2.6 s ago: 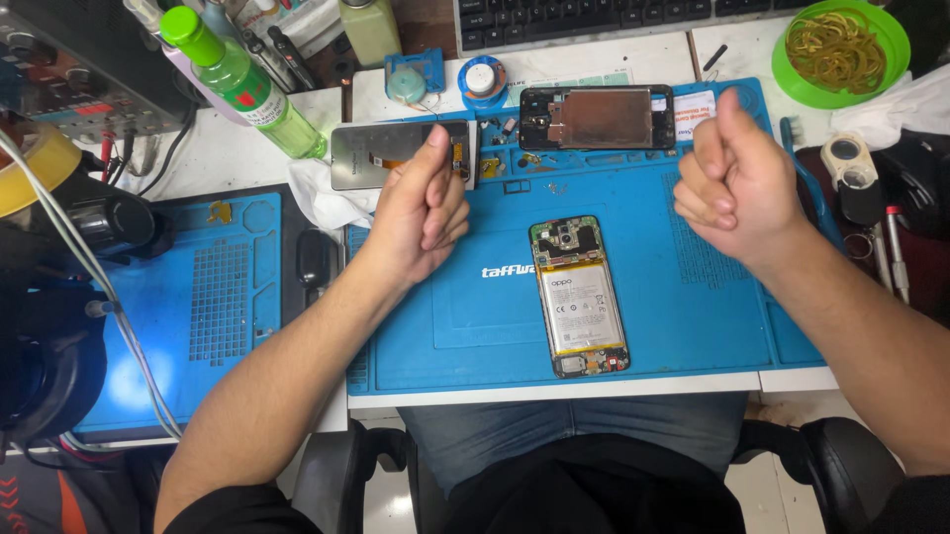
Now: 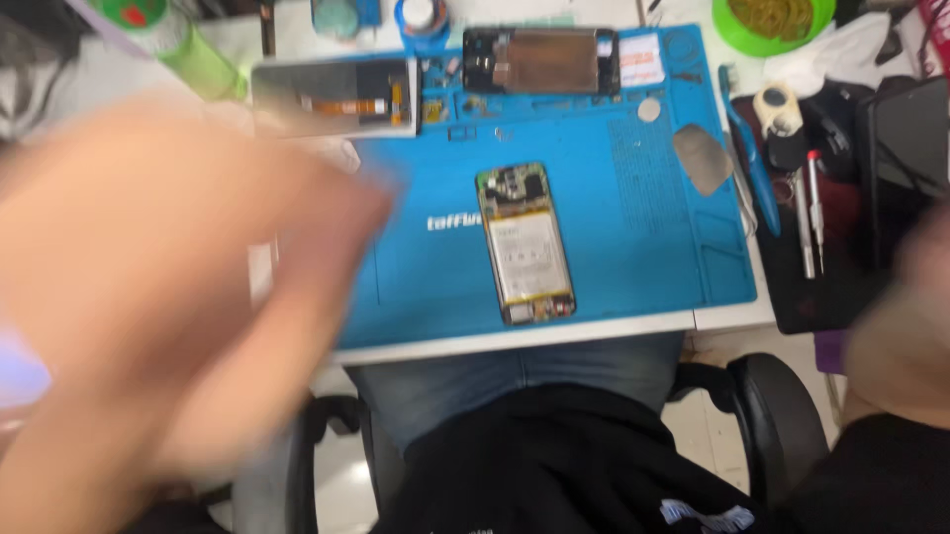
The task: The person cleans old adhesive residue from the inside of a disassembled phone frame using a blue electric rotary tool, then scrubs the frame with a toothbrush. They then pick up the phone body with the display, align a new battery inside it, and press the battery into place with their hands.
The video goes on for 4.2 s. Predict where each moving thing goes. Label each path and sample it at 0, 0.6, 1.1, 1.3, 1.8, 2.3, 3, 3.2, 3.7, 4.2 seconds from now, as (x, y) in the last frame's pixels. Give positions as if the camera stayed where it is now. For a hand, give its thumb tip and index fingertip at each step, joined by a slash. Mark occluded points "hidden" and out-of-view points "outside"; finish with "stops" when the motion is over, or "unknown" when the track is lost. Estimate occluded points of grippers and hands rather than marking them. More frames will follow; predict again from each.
disassembled phone frame: (525, 245) (525, 245) (510, 238) (515, 232) (539, 170) (525, 151) (531, 177) (529, 182) (529, 171) (465, 142)
silver phone battery with yellow edges: (527, 257) (527, 257) (527, 257) (523, 258) (537, 203) (527, 181) hidden hidden hidden (562, 156)
left hand: (361, 243)/(376, 215) (444, 203)/(459, 156) (464, 231)/(469, 175) (483, 220)/(483, 167) (496, 213)/(510, 153) (483, 199)/(495, 135) (533, 245)/(522, 156) (517, 212)/(491, 119) (491, 191)/(489, 134) (435, 143)/(433, 90)

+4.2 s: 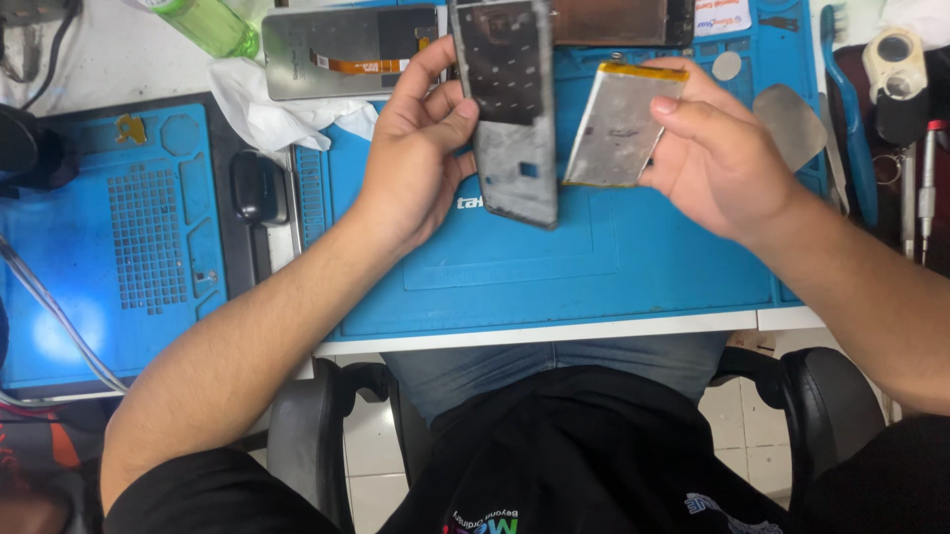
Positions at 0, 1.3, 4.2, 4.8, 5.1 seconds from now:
disassembled phone frame: (511, 113) (584, 183) (575, 266) (565, 235) (580, 249)
silver phone battery with yellow edges: (623, 126) hidden (696, 145) stops
blue electric rotary tool: hidden hidden hidden (770, 224) (720, 230)
left hand: (474, 110)/(471, 45) (542, 166)/(546, 130) unknown
right hand: (664, 109)/(627, 73) (643, 192)/(635, 105) (620, 379)/(585, 274) (750, 191)/(738, 170) (683, 206)/(668, 153)

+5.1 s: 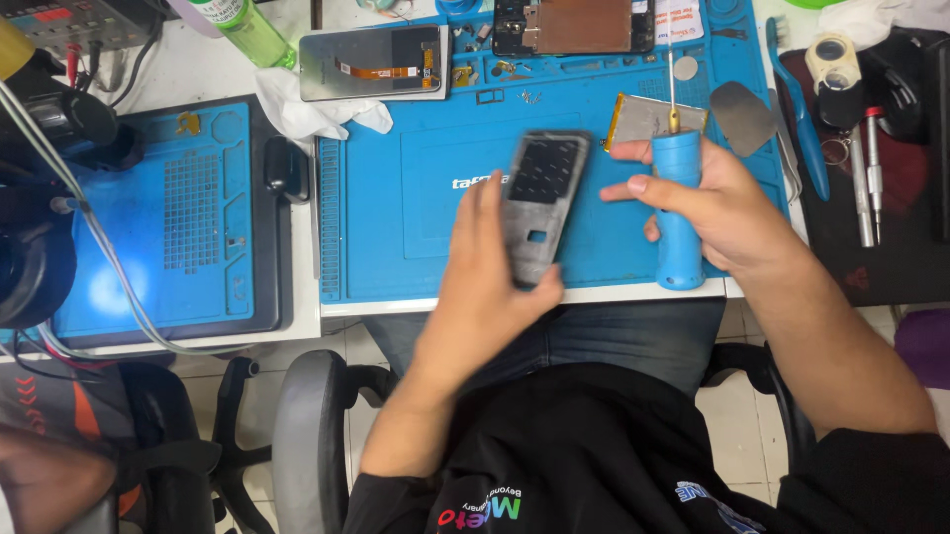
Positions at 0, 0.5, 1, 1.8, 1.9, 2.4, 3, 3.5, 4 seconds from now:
disassembled phone frame: (543, 206) (566, 186) (509, 244) (449, 224) (449, 225) stops
blue electric rotary tool: (678, 205) (707, 188) (669, 255) (673, 310) (664, 327) (656, 339) stops
left hand: (559, 277)/(493, 169) (526, 281)/(452, 154) (591, 284)/(540, 153) (531, 222)/(481, 150) (528, 222)/(480, 153) (530, 225)/(483, 161) (530, 227)/(484, 165) stops
right hand: (643, 182)/(631, 139) (676, 158)/(692, 129) (650, 217)/(658, 179) (697, 297)/(641, 237) (673, 313)/(628, 249) (656, 319)/(610, 264) (655, 318)/(611, 261) (656, 315)/(613, 257) (657, 315)/(616, 256)

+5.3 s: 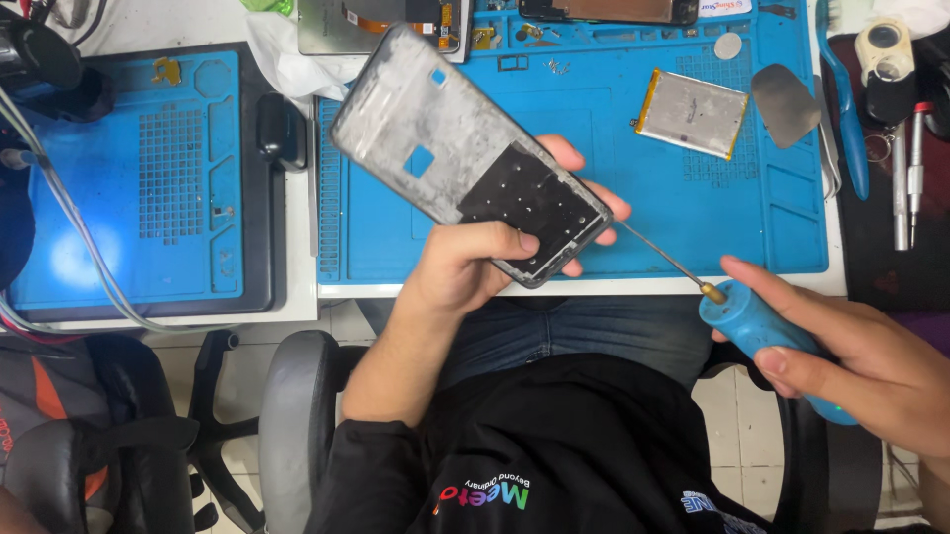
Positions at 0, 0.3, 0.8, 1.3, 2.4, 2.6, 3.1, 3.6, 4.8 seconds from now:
disassembled phone frame: (469, 156) (474, 144) (482, 142) (507, 150) (543, 186) (551, 197) (530, 211) (586, 200) (605, 237)
blue electric rotary tool: (775, 347) (762, 345) (721, 336) (714, 326) (716, 298) (721, 292) (760, 264) (706, 247) (681, 229)
left hand: (525, 243)/(574, 162) (516, 167)/(591, 165) (523, 157)/(590, 164) (548, 176)/(601, 147) (581, 233)/(624, 174) (588, 242)/(632, 181) (558, 265)/(605, 186) (589, 229)/(587, 153) (602, 151)/(614, 130)
right hand: (762, 359)/(732, 275) (753, 358)/(724, 272) (721, 342)/(690, 257) (711, 329)/(683, 243) (720, 301)/(698, 205) (724, 293)/(704, 196) (766, 260)/(745, 159) (675, 249)/(683, 164) (640, 241)/(649, 150)

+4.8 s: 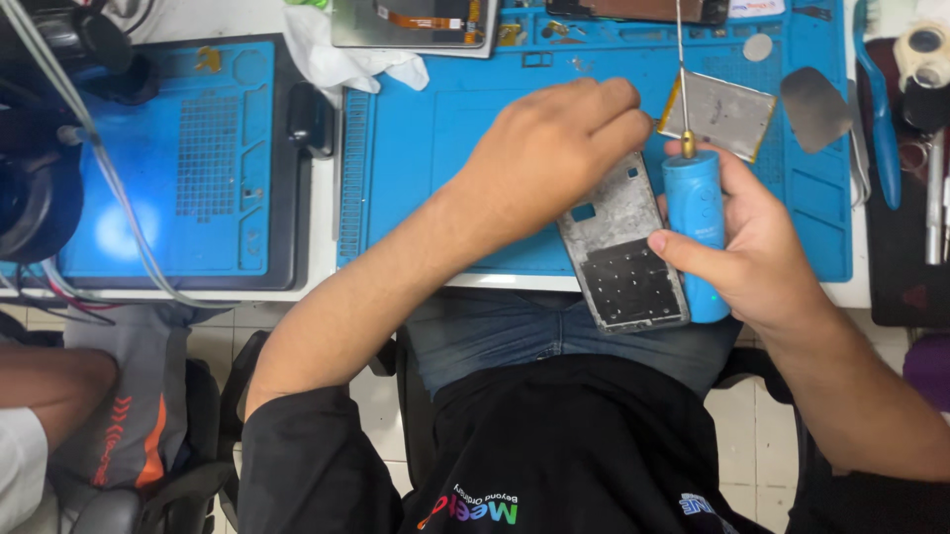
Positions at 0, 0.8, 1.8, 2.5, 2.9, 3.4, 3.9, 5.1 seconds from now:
disassembled phone frame: (619, 237) (610, 225) (618, 259) (641, 257) (425, 193) (375, 217) (387, 216) (416, 213)
blue electric rotary tool: (696, 233) (695, 231) (750, 217) (723, 243) (719, 231) (661, 334) (676, 332) (683, 320)
left hand: (617, 151)/(630, 130) (463, 169)/(472, 145) (589, 245)/(619, 208) (710, 279)/(623, 179) (505, 194)/(422, 124) (469, 222)/(376, 121) (488, 221)/(401, 113) (513, 244)/(458, 144)
right hand: (654, 243)/(668, 152) (656, 235)/(669, 149) (717, 211)/(748, 120) (712, 193)/(673, 158) (743, 192)/(682, 171) (666, 308)/(606, 272) (679, 299)/(615, 268) (693, 294)/(626, 251)

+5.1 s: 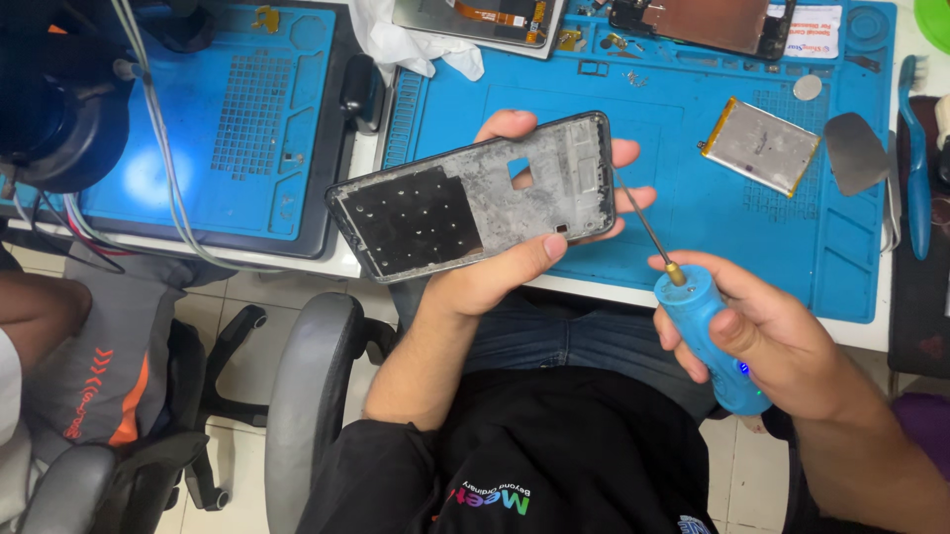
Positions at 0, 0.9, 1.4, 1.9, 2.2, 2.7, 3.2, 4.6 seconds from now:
disassembled phone frame: (475, 196) (483, 142) (500, 133) (521, 137) (534, 142) (563, 156) (587, 188) (522, 160)
blue electric rotary tool: (710, 338) (757, 342) (748, 338) (722, 327) (722, 319) (729, 297) (752, 282) (695, 321)
left hand: (563, 239)/(530, 133) (522, 197)/(588, 156) (527, 150)/(609, 181) (523, 134)/(618, 151) (534, 143)/(630, 138) (558, 171)/(651, 163) (580, 211)/(659, 203) (505, 170)/(544, 73)
right hand: (727, 313)/(657, 266) (743, 336)/(695, 275) (731, 332)/(687, 270) (717, 317)/(671, 256) (718, 307)/(671, 246) (737, 285)/(684, 221) (774, 268)/(709, 201) (702, 298)/(650, 246)

